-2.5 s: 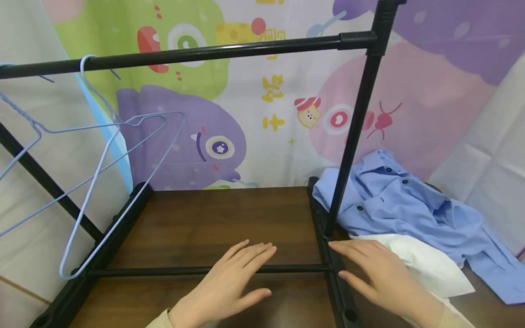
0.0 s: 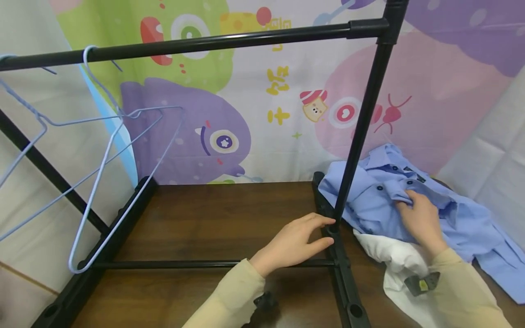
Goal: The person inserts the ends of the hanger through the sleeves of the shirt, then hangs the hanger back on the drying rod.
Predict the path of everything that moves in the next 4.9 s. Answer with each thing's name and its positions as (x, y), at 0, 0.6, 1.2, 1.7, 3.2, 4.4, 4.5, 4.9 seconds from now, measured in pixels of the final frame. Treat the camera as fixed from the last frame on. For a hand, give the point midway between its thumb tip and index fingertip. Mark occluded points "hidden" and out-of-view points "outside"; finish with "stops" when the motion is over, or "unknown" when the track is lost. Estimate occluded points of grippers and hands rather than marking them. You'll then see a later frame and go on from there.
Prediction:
light blue button-up shirt: (414, 202) (411, 204) (414, 203) (416, 212) (412, 237) (373, 241) (366, 241) (355, 240)
left hand: (327, 226) (339, 224) (355, 220) (357, 214) (349, 218) (329, 214) (331, 223) (321, 214)
right hand: (390, 196) (413, 186) (422, 184) (418, 191) (364, 244) (367, 209) (365, 211) (362, 204)

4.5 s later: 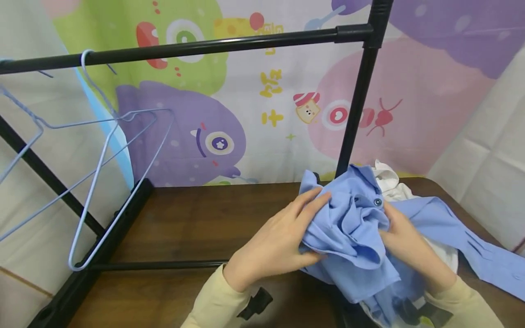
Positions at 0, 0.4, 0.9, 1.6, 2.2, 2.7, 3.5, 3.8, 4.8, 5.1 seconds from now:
light blue button-up shirt: (354, 237) (343, 234) (305, 235) (288, 237) (273, 255) (274, 268) (278, 276) (277, 280) (281, 269) (281, 270)
left hand: (322, 221) (312, 211) (271, 196) (264, 202) (239, 210) (239, 181) (252, 210) (248, 203) (222, 180) (219, 181)
right hand: (356, 209) (353, 202) (319, 177) (290, 175) (278, 216) (272, 239) (275, 260) (277, 257) (296, 214) (292, 213)

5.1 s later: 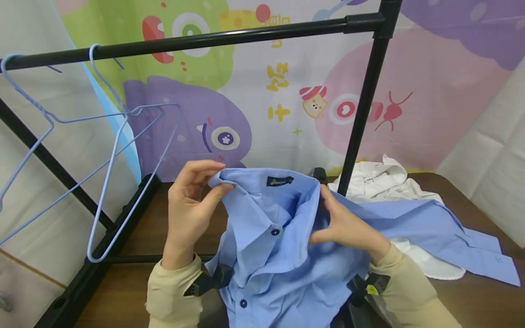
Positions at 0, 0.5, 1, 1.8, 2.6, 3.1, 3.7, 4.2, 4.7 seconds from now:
light blue button-up shirt: (287, 264) (290, 257) (293, 251) (292, 256) (291, 255) (291, 256) stops
light blue wire hanger: (128, 118) (128, 118) (128, 118) (128, 118) (128, 118) (128, 118) (131, 115) (135, 113) (139, 110)
left hand: (225, 176) (218, 173) (224, 176) (230, 170) (224, 165) (165, 125) (124, 95) (120, 98) (125, 94)
right hand: (298, 208) (316, 193) (338, 182) (327, 173) (321, 173) (320, 175) (315, 179) (313, 182) (311, 184)

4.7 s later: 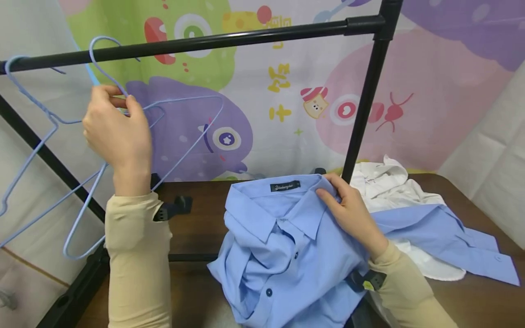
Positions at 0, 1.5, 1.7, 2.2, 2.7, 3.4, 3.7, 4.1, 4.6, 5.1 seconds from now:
light blue button-up shirt: (292, 260) (292, 260) (292, 261) (292, 262) (291, 265) (295, 267) (299, 267) (302, 260) (307, 258) (311, 256)
light blue wire hanger: (141, 111) (170, 124) (182, 131) (177, 121) (163, 109) (219, 126) (231, 131) (240, 142) (254, 153) (263, 161)
left hand: (127, 95) (149, 108) (163, 116) (154, 113) (143, 104) (199, 119) (211, 125) (222, 135) (241, 141) (254, 150)
right hand: (312, 185) (311, 186) (311, 187) (308, 190) (302, 194) (310, 189) (321, 186) (343, 181) (365, 175) (378, 172)

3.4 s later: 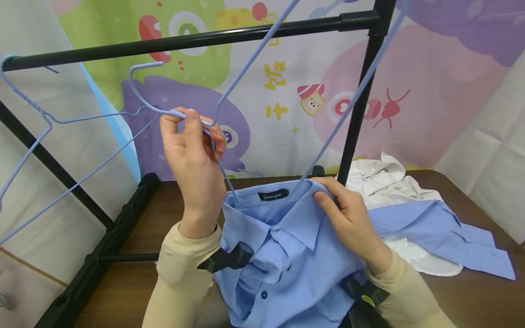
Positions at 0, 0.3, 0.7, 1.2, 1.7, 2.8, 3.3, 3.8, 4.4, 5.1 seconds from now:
light blue button-up shirt: (291, 264) (295, 265) (298, 258) (303, 255) (307, 253) (302, 257) (299, 251) (298, 242) (298, 242) (295, 251)
light blue wire hanger: (213, 124) (225, 129) (234, 140) (248, 151) (258, 159) (249, 150) (250, 157) (236, 165) (230, 173) (257, 183)
left hand: (193, 117) (206, 123) (217, 133) (236, 138) (249, 148) (241, 136) (238, 140) (229, 153) (228, 162) (259, 178)
right hand: (307, 187) (317, 184) (339, 178) (360, 171) (374, 169) (377, 171) (378, 172) (394, 163) (393, 157) (346, 171)

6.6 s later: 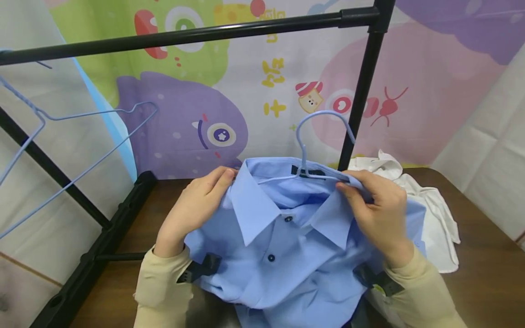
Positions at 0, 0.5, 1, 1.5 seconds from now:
light blue button-up shirt: (291, 251) (290, 248) (295, 247) (294, 238)
light blue wire hanger: (303, 173) (338, 169) (358, 155) (367, 143)
left hand: (234, 174) (229, 182) (231, 200) (218, 191)
right hand: (334, 180) (366, 172) (382, 159) (389, 153)

